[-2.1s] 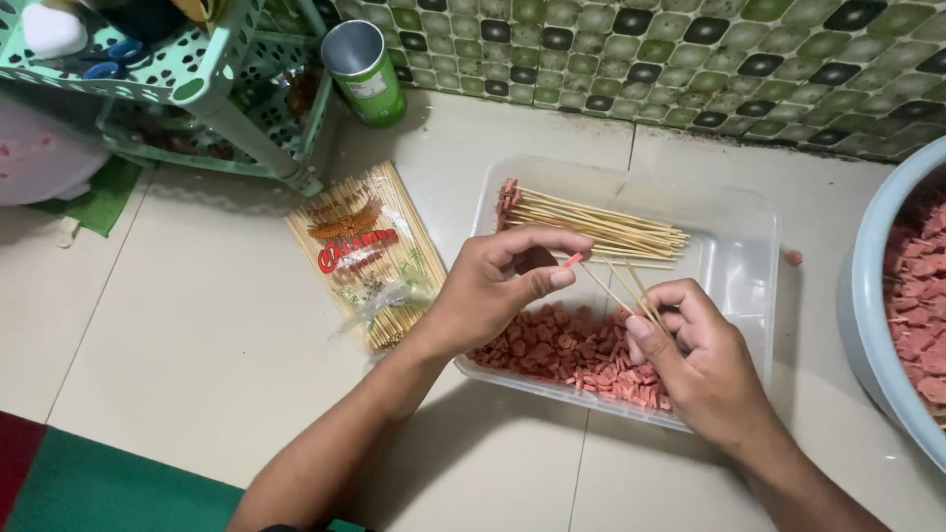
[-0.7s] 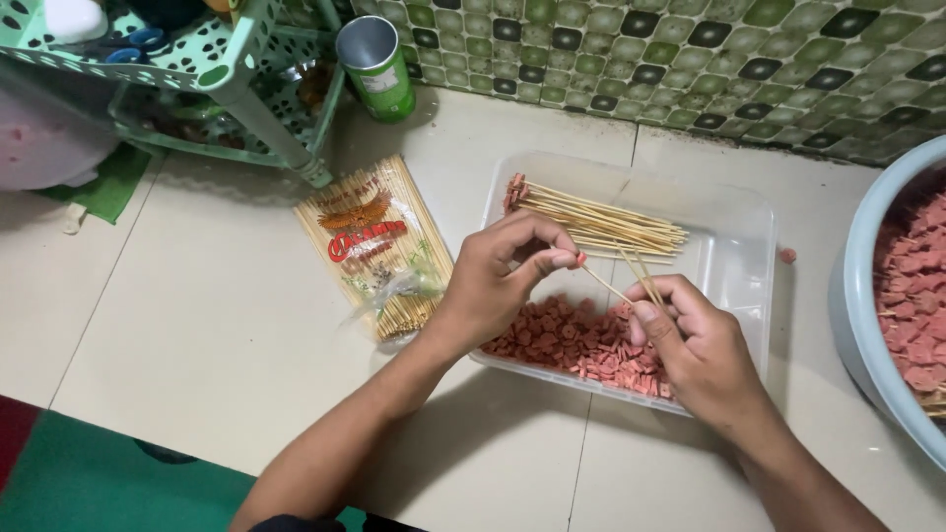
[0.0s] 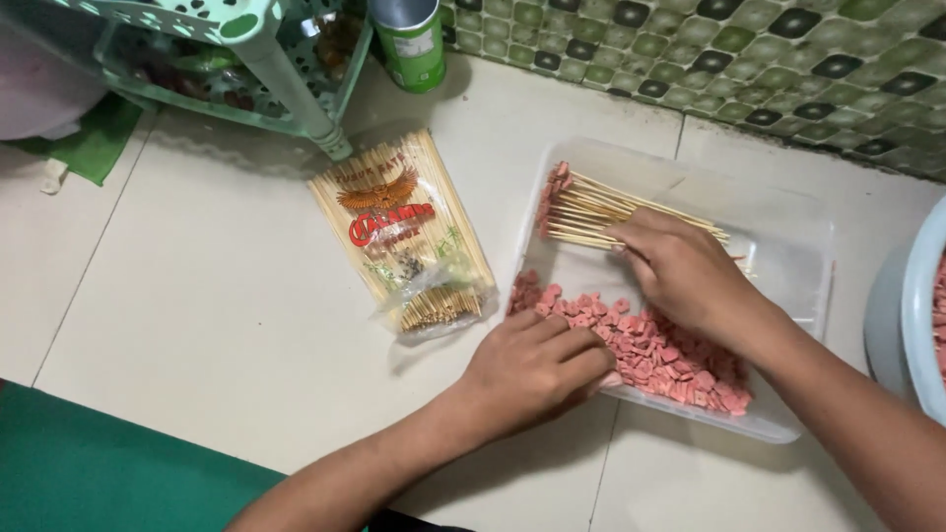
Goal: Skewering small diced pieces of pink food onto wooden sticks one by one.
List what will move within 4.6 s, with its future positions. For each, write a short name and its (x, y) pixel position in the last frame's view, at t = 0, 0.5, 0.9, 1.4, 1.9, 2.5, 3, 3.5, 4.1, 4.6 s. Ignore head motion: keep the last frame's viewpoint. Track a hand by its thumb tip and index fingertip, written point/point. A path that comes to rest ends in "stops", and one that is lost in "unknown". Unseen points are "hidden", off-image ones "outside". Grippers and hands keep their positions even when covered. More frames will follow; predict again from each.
wooden skewer: hidden hidden hidden (709, 270) (697, 293) (715, 287) (708, 299) (701, 296) (706, 302) (700, 308)
wooden skewer: hidden hidden hidden (720, 269) (706, 293) (726, 287) (718, 299) (712, 298) (714, 302) (709, 308)
small pink food piece: hidden hidden hidden hidden hidden hidden (650, 240) (657, 242) (672, 253) (634, 269)
left hand: (607, 359)/(597, 362) (606, 352)/(590, 361) (612, 358)/(594, 361) (647, 306)/(621, 293) (613, 299)/(630, 291) (624, 298)/(639, 295) (647, 249)/(643, 238) (654, 257)/(646, 242) (664, 267)/(657, 253) (641, 348)/(622, 341)
right hand: (619, 255)/(603, 234) (614, 267)/(599, 246) (617, 264)/(604, 231) (716, 283)/(687, 275) (699, 301)/(671, 282) (719, 296)/(689, 276) (710, 312)/(712, 290) (700, 314)/(704, 292) (699, 314)/(703, 296) (696, 314)/(700, 307)

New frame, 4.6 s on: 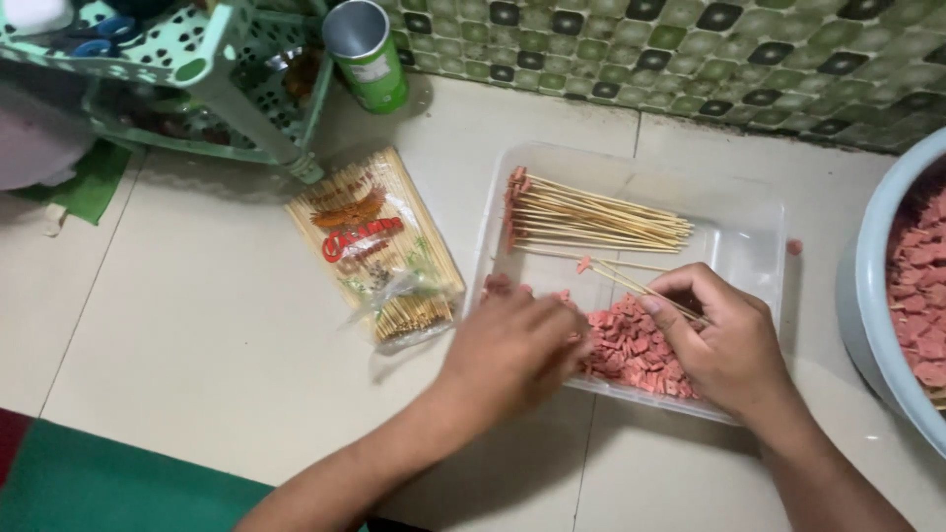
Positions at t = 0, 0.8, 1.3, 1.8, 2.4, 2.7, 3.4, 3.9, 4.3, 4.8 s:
wooden skewer: (653, 297) (577, 246) (579, 249) (578, 250) (580, 253) (593, 256) stops
small pink food piece: (584, 265) (505, 236) (506, 237) (507, 238) (508, 242) (503, 244) hidden hidden hidden hidden
left hand: (589, 339)/(573, 334) (575, 357)/(564, 360) (574, 353)/(561, 360) (573, 358)/(561, 363) (577, 357)/(564, 361) (573, 365)/(575, 359) (562, 303)/(577, 301) (563, 305)/(568, 298) (576, 300)/(572, 294) (585, 234)/(588, 210)
right hand: (648, 303)/(653, 297) (564, 255)/(570, 246) (561, 255)/(570, 250) (561, 254)/(571, 251) (559, 259)/(571, 255) (585, 248)/(583, 241) (650, 286)/(634, 281) (649, 289)/(634, 280) (654, 288)/(636, 281) (647, 305)/(627, 289)

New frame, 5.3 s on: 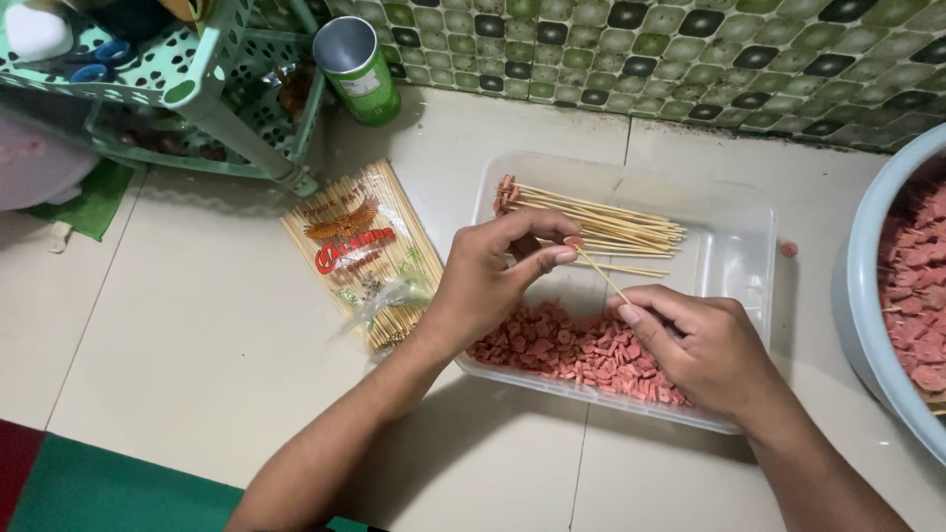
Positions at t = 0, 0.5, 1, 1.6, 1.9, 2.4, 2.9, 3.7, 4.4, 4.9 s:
wooden skewer: (627, 301) (628, 298) (629, 288) (570, 257) (570, 253) (569, 257) (563, 259) hidden hidden hidden
small pink food piece: (572, 244) (579, 245) (578, 231) (495, 248) (498, 247) (496, 250) hidden hidden hidden hidden
left hand: (573, 259)/(576, 228) (579, 250)/(577, 233) (567, 274)/(574, 247) (551, 353)/(549, 345) (546, 348)/(541, 350) (546, 350)/(544, 352) (542, 358)/(546, 351) (363, 350)/(332, 302) (335, 348)/(328, 347) (329, 350)/(321, 346)
right hand: (626, 317)/(614, 302) (628, 313)/(613, 300) (635, 290)/(611, 282) (593, 264)/(578, 245) (574, 261)/(562, 240) (571, 249)/(565, 238) (573, 251)/(563, 230) (401, 370)/(399, 362) (388, 330)/(401, 329) (365, 324)/(394, 328)

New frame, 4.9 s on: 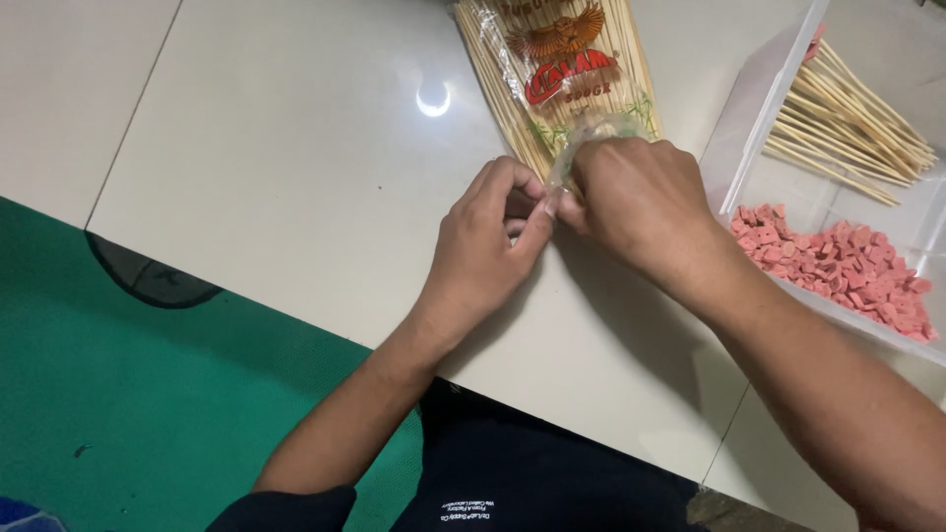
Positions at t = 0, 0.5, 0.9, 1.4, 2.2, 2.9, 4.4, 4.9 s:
bunch of wooden skewers: hidden hidden hidden (599, 187) outside outside outside outside
left hand: (550, 205)/(535, 198) (555, 207)/(536, 211) (583, 259)/(568, 260) (601, 245)/(596, 221) outside outside outside outside
right hand: (566, 183)/(596, 197) (572, 188)/(607, 202) (576, 185)/(600, 197) (630, 228)/(647, 264) outside outside outside outside

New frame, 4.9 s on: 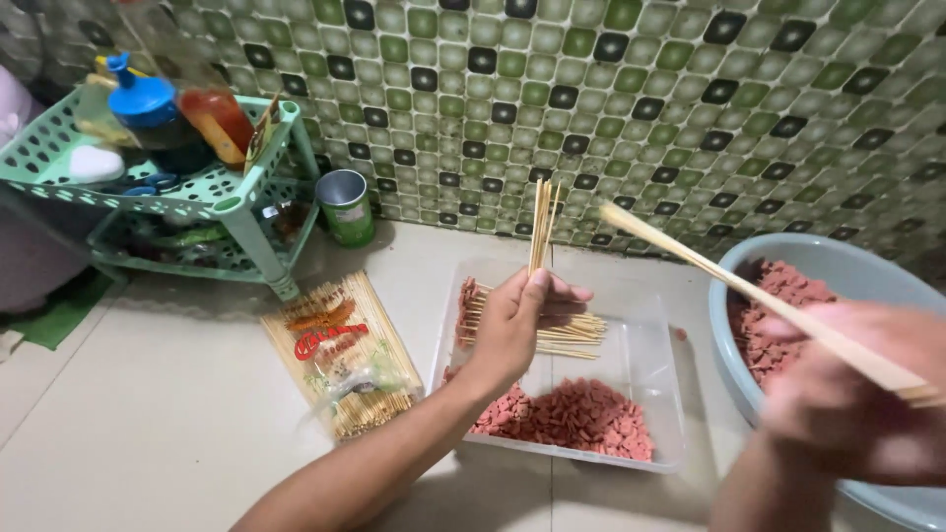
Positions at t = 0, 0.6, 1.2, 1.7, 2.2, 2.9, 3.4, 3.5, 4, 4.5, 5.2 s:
bunch of wooden skewers: (537, 266) (503, 246) (583, 294) (585, 299) (592, 303) (604, 326) (567, 290) (563, 289) (566, 291) (581, 297) (572, 294)
left hand: (542, 276)/(568, 294) (504, 239)/(532, 254) (580, 306)/(602, 324) (580, 307)/(600, 336) (584, 313)/(597, 344) (603, 336)/(605, 366) (558, 285)/(590, 312) (558, 286)/(584, 312) (569, 301)/(585, 315) (588, 323)/(590, 314) (569, 302)/(573, 327)
right hand: (888, 410)/(802, 336) (529, 385)/(510, 364) (608, 253)/(607, 240) (625, 245)/(625, 243) (653, 250)/(651, 240) (825, 246)/(838, 239) (557, 393)/(555, 393) (553, 397)/(541, 396) (622, 290)/(625, 282) (599, 267)/(613, 261) (602, 260)/(608, 259)

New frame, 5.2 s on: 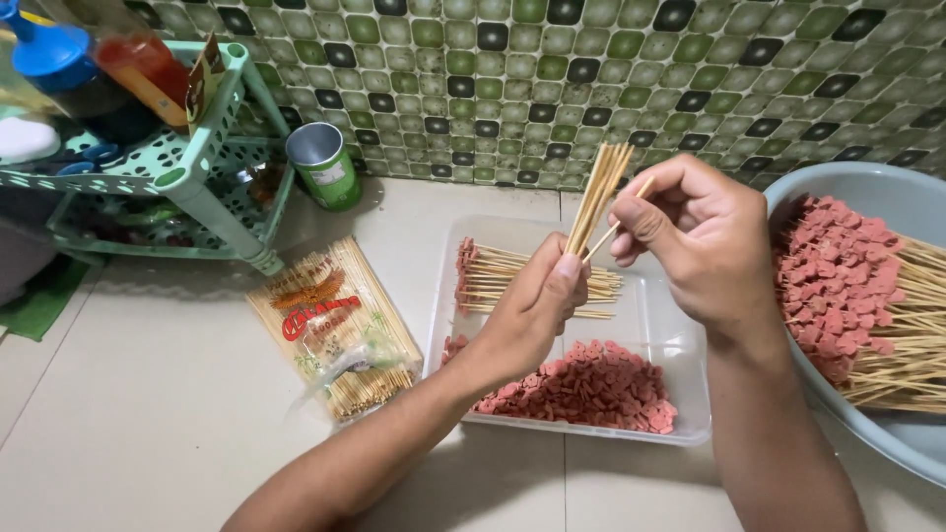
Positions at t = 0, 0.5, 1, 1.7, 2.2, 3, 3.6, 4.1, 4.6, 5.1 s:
bunch of wooden skewers: (576, 248) (523, 226) (524, 229) (581, 268) (584, 273) (598, 271) (557, 231) (522, 219) (389, 164) (562, 260)
left hand: (573, 259)/(578, 286) (524, 222)/(544, 254) (538, 233)/(543, 261) (591, 284)/(580, 292) (595, 288)/(575, 296) (601, 290)/(580, 301) (569, 240)/(581, 262) (537, 217)/(537, 256) (412, 180)/(456, 195) (569, 284)/(590, 327)
right hand: (613, 205)/(620, 204) (753, 365)/(705, 370) (557, 364)/(532, 361) (660, 195)/(665, 175) (666, 192)/(670, 192) (715, 180)/(713, 179) (757, 441)/(772, 400) (505, 373)/(511, 371) (617, 292)/(595, 272) (620, 269)/(577, 282)

